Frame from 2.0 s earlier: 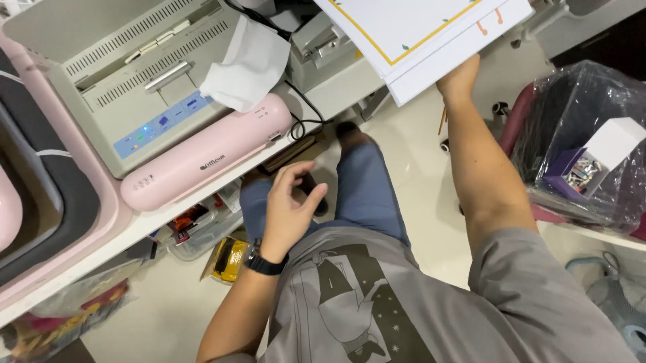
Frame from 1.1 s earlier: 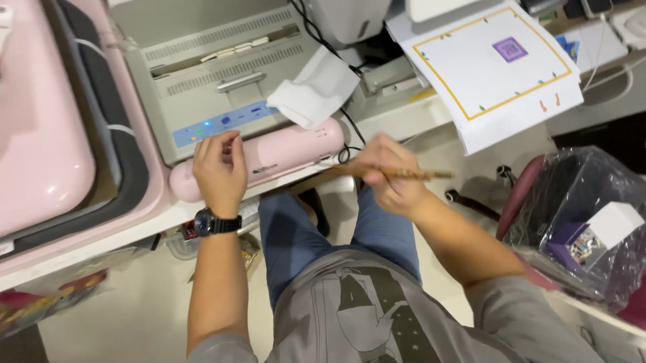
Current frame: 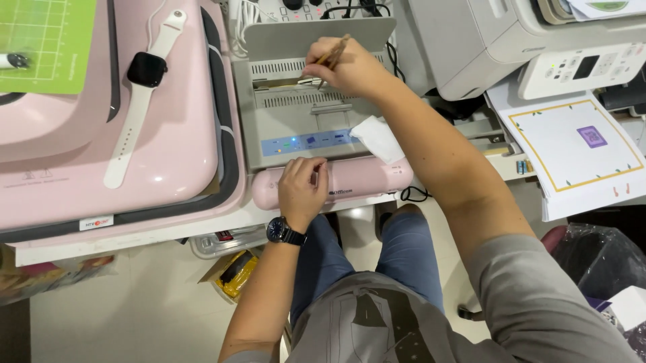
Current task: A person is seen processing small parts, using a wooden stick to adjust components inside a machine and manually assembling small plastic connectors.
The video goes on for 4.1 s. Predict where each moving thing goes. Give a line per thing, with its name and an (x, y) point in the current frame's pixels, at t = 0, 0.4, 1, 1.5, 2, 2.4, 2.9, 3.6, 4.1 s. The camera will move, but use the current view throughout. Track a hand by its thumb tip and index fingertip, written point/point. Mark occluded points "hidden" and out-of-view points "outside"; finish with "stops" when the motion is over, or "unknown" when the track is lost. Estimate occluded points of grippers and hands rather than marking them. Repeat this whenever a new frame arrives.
pair of wooden chopsticks: (327, 58) (308, 50) (301, 47) (300, 45) (296, 45) (296, 49) (296, 47) (294, 41) (294, 39)
right hand: (303, 71)/(311, 74) (289, 66)/(302, 66) (285, 60)/(298, 65) (283, 59)/(297, 64) (280, 66)/(292, 69) (282, 73)/(293, 74) (280, 67)/(292, 67) (276, 60)/(286, 61) (275, 60)/(287, 61)

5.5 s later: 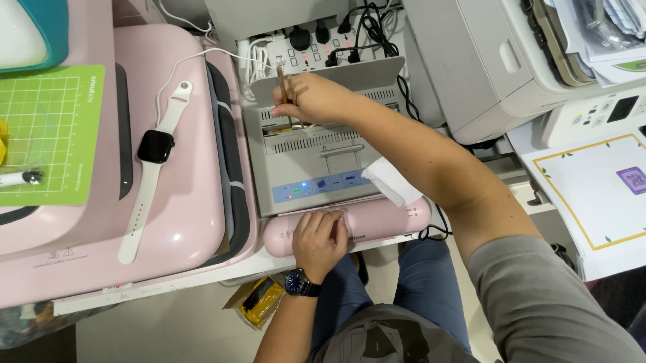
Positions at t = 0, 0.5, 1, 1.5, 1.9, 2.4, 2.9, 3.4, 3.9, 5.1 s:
pair of wooden chopsticks: (285, 93) (277, 104) (274, 99) (276, 98) (301, 94) (319, 86) (350, 87) (326, 84) (315, 93) (384, 146)
small black-and-white patterned piece: hidden hidden hidden hidden hidden hidden hidden hidden (315, 123) (332, 180)
right hand: (272, 113)/(282, 113) (269, 128)/(282, 124) (263, 124)/(284, 114) (268, 116)/(283, 112) (283, 108)/(297, 110) (291, 99)/(308, 106) (325, 91)/(329, 99) (302, 91)/(315, 100) (294, 102)/(310, 108) (375, 141)/(379, 145)

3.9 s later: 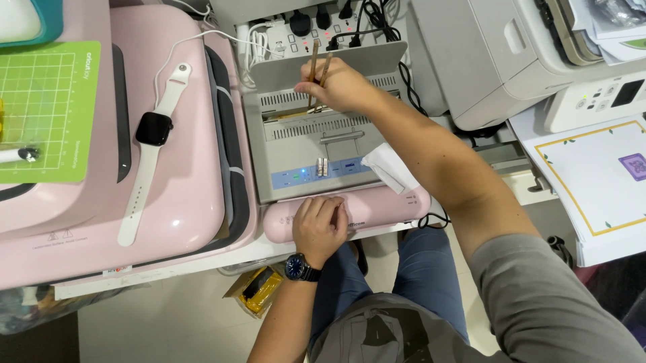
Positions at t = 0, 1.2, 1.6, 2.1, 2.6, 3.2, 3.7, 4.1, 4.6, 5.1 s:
pair of wooden chopsticks: (317, 78) (388, 131) (408, 178) (466, 260) (398, 189) (388, 159) stops
small black-and-white patterned piece: (317, 110) (334, 168) (334, 168) (339, 170) (327, 222) (334, 243) (414, 259) (426, 274) (443, 282) (452, 294)
left hand: (339, 204)/(342, 200) (341, 204)/(344, 202) (322, 178)/(324, 162) (342, 174)/(343, 169) (329, 223)/(321, 214) (334, 244)/(331, 229) (414, 267)/(412, 235) (432, 283)/(421, 262) (446, 289)/(431, 268) (452, 300)/(439, 270)
right hand: (296, 87)/(312, 93) (378, 125)/(381, 129) (396, 177)/(401, 177) (455, 281)/(446, 256) (375, 221)/(375, 187) (373, 176)/(367, 164) (419, 260)/(425, 254) (436, 279)/(439, 270) (456, 280)/(452, 278) (467, 291)/(465, 292)

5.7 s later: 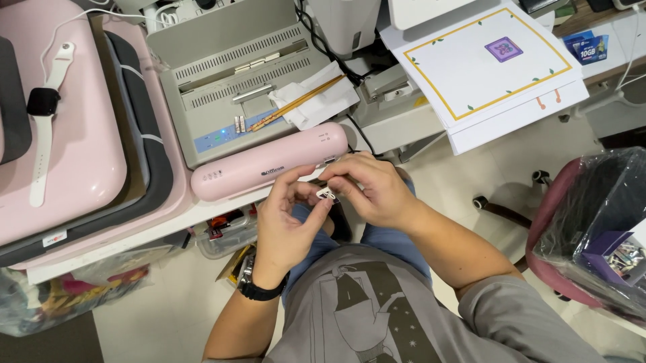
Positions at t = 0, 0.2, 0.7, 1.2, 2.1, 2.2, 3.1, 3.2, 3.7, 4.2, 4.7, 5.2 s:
small black-and-white patterned piece: (326, 194) (326, 194) (333, 198) (331, 193) (340, 223) (337, 219) (345, 220) (351, 222) (351, 238) (356, 250) (364, 267) (371, 271)
left hand: (328, 201)/(311, 168) (327, 202)/(313, 167) (338, 210)/(328, 174) (335, 204)/(327, 175) (340, 225)/(335, 218) (338, 226)/(330, 217) (344, 220)/(344, 216) (336, 224)/(332, 197) (353, 236)/(351, 234) (359, 250)/(358, 245) (369, 271)/(368, 263) (368, 274)/(370, 260)
right hand: (331, 177)/(323, 178) (327, 194)/(322, 181) (333, 189)/(330, 186) (332, 192)/(331, 184) (345, 221)/(345, 216) (345, 217)/(342, 209) (351, 231)/(348, 226) (356, 225)/(354, 220) (358, 240)/(360, 232) (365, 255)/(363, 247) (374, 275)/(370, 266) (382, 278)/(374, 256)

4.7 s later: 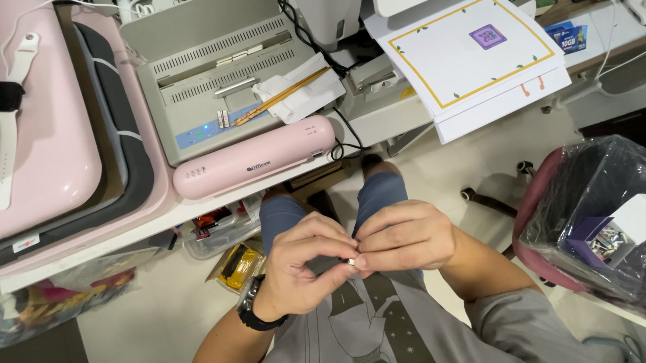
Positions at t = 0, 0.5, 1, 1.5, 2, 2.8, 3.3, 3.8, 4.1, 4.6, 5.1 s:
small black-and-white patterned piece: (351, 261) (359, 265) (352, 265) (355, 275) (352, 270) (360, 268) (365, 271) (368, 268) (367, 263) (367, 268) (366, 270)
left hand: (357, 265)/(356, 256) (355, 268)/(358, 253) (361, 272)/(352, 256) (363, 284)/(348, 250) (365, 275)/(343, 235) (370, 273)/(346, 232) (377, 273)/(353, 233) (375, 271)/(362, 245) (374, 280)/(357, 244) (364, 267)/(356, 260) (361, 271)/(356, 263)
right hand: (362, 269)/(357, 260) (371, 271)/(362, 249) (363, 260)/(359, 254) (371, 278)/(366, 273) (365, 274)/(363, 272) (374, 266)/(366, 263) (375, 269)/(374, 267) (380, 274)/(371, 260) (377, 262)/(371, 252) (374, 270)/(372, 256) (376, 273)/(374, 267)

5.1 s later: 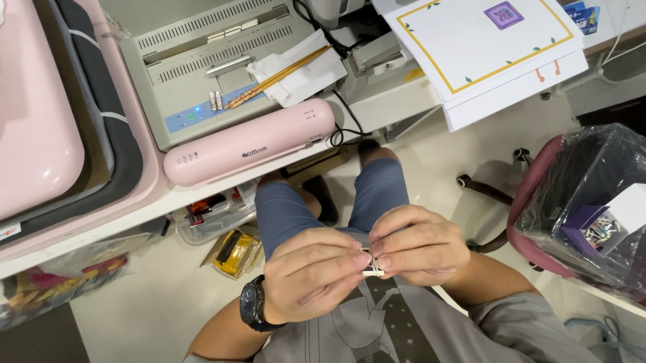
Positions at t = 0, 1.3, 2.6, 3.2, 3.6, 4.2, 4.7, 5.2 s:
small black-and-white patterned piece: (371, 265) (360, 247) (351, 228) (350, 218) (367, 246) (377, 259) (378, 258) (383, 257)
left hand: (367, 267)/(363, 260) (369, 245)/(363, 246) (341, 237)/(332, 222) (351, 225)/(343, 215) (367, 245)/(366, 243) (371, 255)/(371, 251) (372, 251)/(371, 250) (385, 253)/(383, 251)
right hand: (381, 268)/(380, 262) (388, 251)/(364, 245) (359, 226)/(358, 244) (357, 219)/(355, 212) (371, 244)/(368, 240) (384, 253)/(375, 248) (379, 255)/(378, 247) (390, 258)/(390, 252)

